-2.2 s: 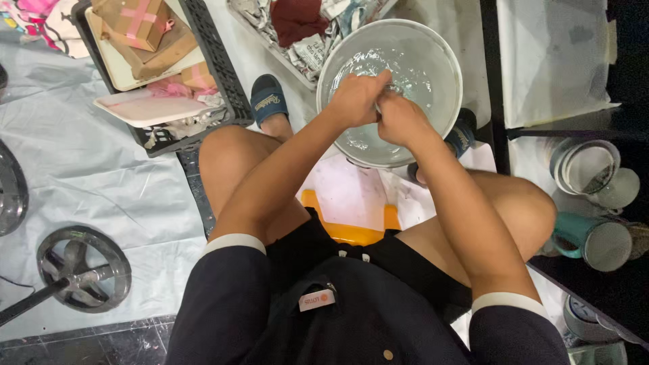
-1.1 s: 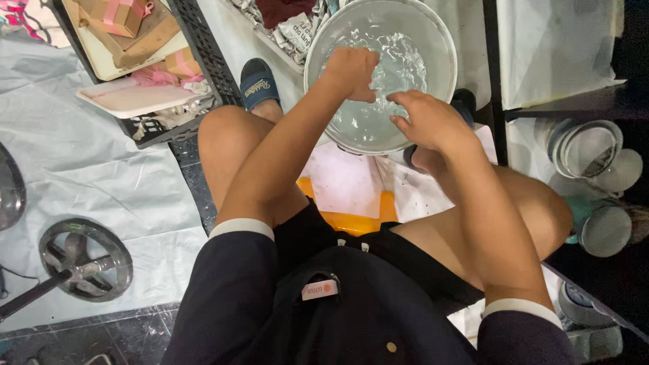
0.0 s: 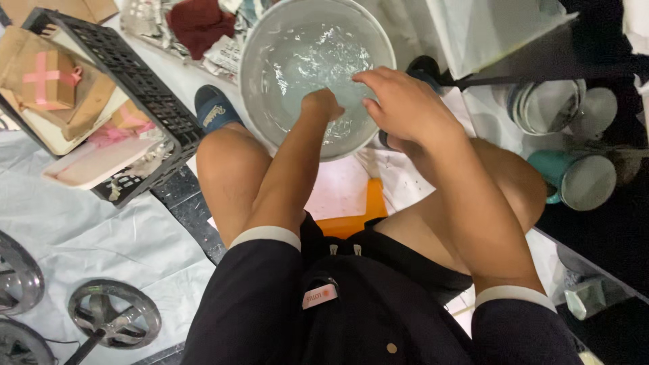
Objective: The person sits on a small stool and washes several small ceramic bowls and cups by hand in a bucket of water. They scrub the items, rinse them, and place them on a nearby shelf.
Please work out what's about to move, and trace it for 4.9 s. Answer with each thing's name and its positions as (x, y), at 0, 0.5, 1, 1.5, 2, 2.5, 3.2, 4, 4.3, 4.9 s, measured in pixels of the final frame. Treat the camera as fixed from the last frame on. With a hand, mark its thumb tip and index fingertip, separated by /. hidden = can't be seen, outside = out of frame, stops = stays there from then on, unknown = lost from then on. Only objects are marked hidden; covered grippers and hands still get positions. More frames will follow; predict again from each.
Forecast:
clear drinking glass: (333, 93) (342, 80) (330, 64) (316, 70) (316, 80) (307, 78) (318, 77) (329, 87) (326, 80) (317, 65)
left hand: (342, 111)/(326, 100) (348, 96)/(339, 68) (338, 83)/(329, 44) (320, 90)/(311, 60) (308, 96)/(315, 68) (305, 84)/(300, 46) (304, 103)/(299, 65) (335, 99)/(310, 70) (320, 98)/(312, 65) (316, 81)/(313, 48)
right hand: (368, 104)/(359, 79) (361, 98)/(353, 73) (358, 87)/(339, 72) (326, 101)/(317, 92) (324, 105)/(311, 86) (323, 118)/(306, 85) (329, 136)/(321, 114) (337, 144)/(330, 136) (336, 146)/(332, 135) (335, 99)/(315, 86)

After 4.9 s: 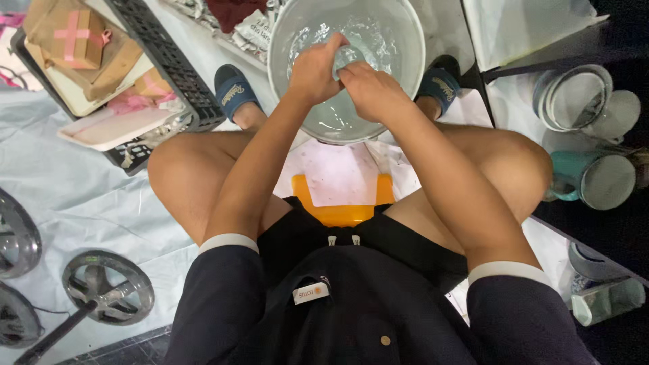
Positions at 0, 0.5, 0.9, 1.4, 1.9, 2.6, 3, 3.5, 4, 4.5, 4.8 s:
clear drinking glass: (346, 61) (338, 78) (342, 70) (347, 70) (316, 77) (339, 61) (388, 47) (553, 132) (550, 148) (554, 136) (553, 126)
left hand: (343, 76)/(343, 44) (338, 84)/(339, 51) (341, 82)/(344, 43) (341, 88)/(339, 63) (341, 85)/(337, 62) (329, 82)/(331, 55) (384, 61)/(372, 29) (484, 128)/(543, 38) (400, 96)/(401, 49) (401, 113)/(409, 87) (403, 117)/(412, 92)
right hand: (361, 94)/(343, 81) (342, 90)/(334, 80) (373, 107)/(351, 96) (384, 110)/(368, 84) (395, 94)/(387, 72) (386, 86)/(376, 60) (382, 62)/(402, 27) (492, 139)/(577, 98) (515, 154)/(560, 131) (530, 143)/(571, 125) (532, 129)/(574, 114)

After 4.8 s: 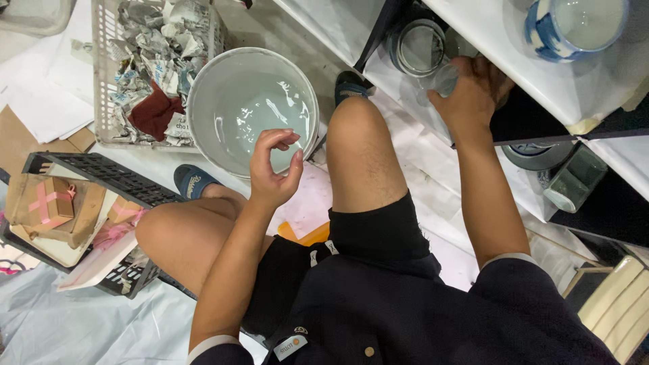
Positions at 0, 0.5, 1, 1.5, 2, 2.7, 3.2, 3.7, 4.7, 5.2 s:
clear drinking glass: (438, 84) (435, 78) (460, 74) stops
small clear shot glass: hidden hidden hidden outside outside outside (163, 132) (247, 137) (226, 110) (216, 107)
left hand: (299, 151)/(287, 131) (303, 152)/(296, 129) (302, 151)/(297, 125) (258, 120)/(251, 90) (252, 119)/(236, 75) (227, 111)/(208, 78) (206, 112)/(178, 75) (259, 123)/(255, 133) (250, 119)/(232, 100) (235, 115)/(210, 94)
right hand: (429, 93)/(452, 64) (427, 85)/(458, 48) (413, 96)/(440, 49) (297, 56)/outside outside outside (201, 121)/(164, 127) (209, 101)/(186, 104) (250, 95)/(226, 90) (250, 122)/(226, 100)

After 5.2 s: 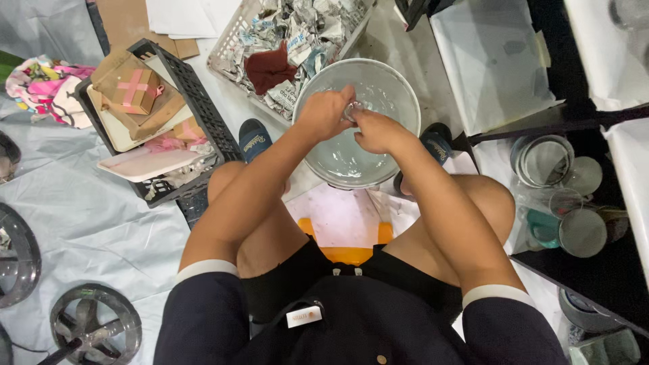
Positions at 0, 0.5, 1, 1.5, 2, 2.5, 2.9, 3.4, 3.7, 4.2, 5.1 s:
small clear shot glass: (351, 111) (347, 119) hidden hidden hidden (364, 120) (350, 126) (351, 123) (357, 121) (351, 116) hidden
left hand: (354, 124)/(349, 98) (338, 130)/(344, 107) (329, 145)/(328, 132) (331, 152)/(331, 148) (343, 146)/(345, 140) (359, 139)/(358, 119) (349, 138)/(348, 117) (353, 137)/(350, 118) (358, 136)/(352, 118) (353, 129)/(349, 107) (337, 156)/(334, 151)
right hand: (360, 136)/(352, 108) (364, 141)/(358, 124) (380, 143)/(375, 124) (381, 146)/(376, 129) (386, 146)/(381, 128) (386, 141)/(375, 125) (357, 143)/(352, 131) (356, 138)/(357, 130) (363, 133)/(361, 126) (373, 129)/(368, 127) (375, 150)/(372, 134)

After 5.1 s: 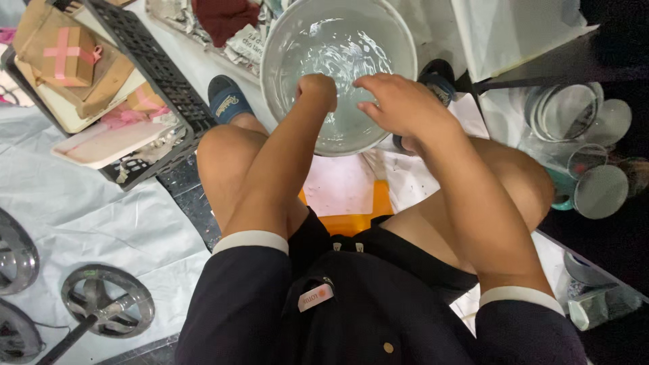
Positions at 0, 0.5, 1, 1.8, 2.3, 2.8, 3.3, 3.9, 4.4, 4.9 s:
small clear shot glass: hidden hidden (355, 68) (334, 62) (343, 68) (316, 48) hidden hidden (343, 70) (334, 69)
left hand: (324, 107)/(320, 101) (342, 107)/(344, 98) (363, 85)/(360, 63) (339, 76)/(332, 55) (343, 77)/(339, 57) (319, 58)/(311, 36) (320, 96)/(315, 87) (352, 98)/(352, 88) (344, 81)/(343, 62) (338, 79)/(331, 62)
right hand: (361, 106)/(357, 84) (373, 94)/(369, 71) (386, 80)/(362, 64) (360, 90)/(344, 66) (356, 96)/(344, 66) (354, 94)/(341, 77) (358, 99)/(349, 77) (361, 94)/(354, 71) (354, 75)/(342, 65) (355, 95)/(339, 70)

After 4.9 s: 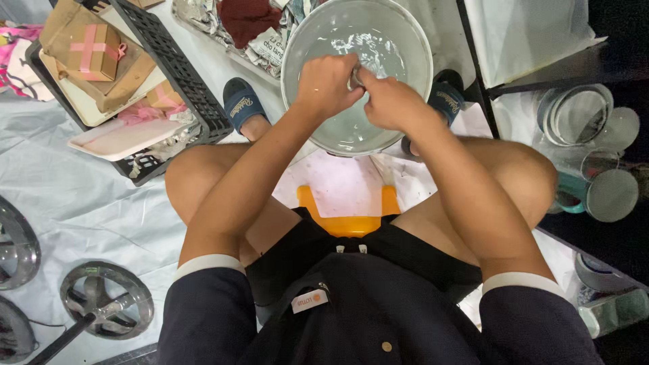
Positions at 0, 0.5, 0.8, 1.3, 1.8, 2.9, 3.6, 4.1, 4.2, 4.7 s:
small clear shot glass: (356, 78) (356, 83) (348, 69) (333, 85) hidden (374, 63) (350, 74) (333, 70) (334, 74) hidden
left hand: (359, 88)/(353, 72) (353, 93)/(357, 77) (349, 79)/(350, 62) (332, 97)/(328, 80) (338, 118)/(328, 103) (381, 80)/(381, 56) (346, 85)/(348, 67) (345, 83)/(335, 68) (346, 85)/(331, 75) (338, 112)/(326, 100)
right hand: (374, 104)/(359, 79) (369, 115)/(358, 84) (369, 110)/(356, 75) (363, 134)/(351, 114) (353, 158)/(344, 140) (393, 89)/(384, 66) (368, 98)/(359, 78) (368, 100)/(362, 81) (370, 101)/(365, 81) (386, 99)/(382, 78)

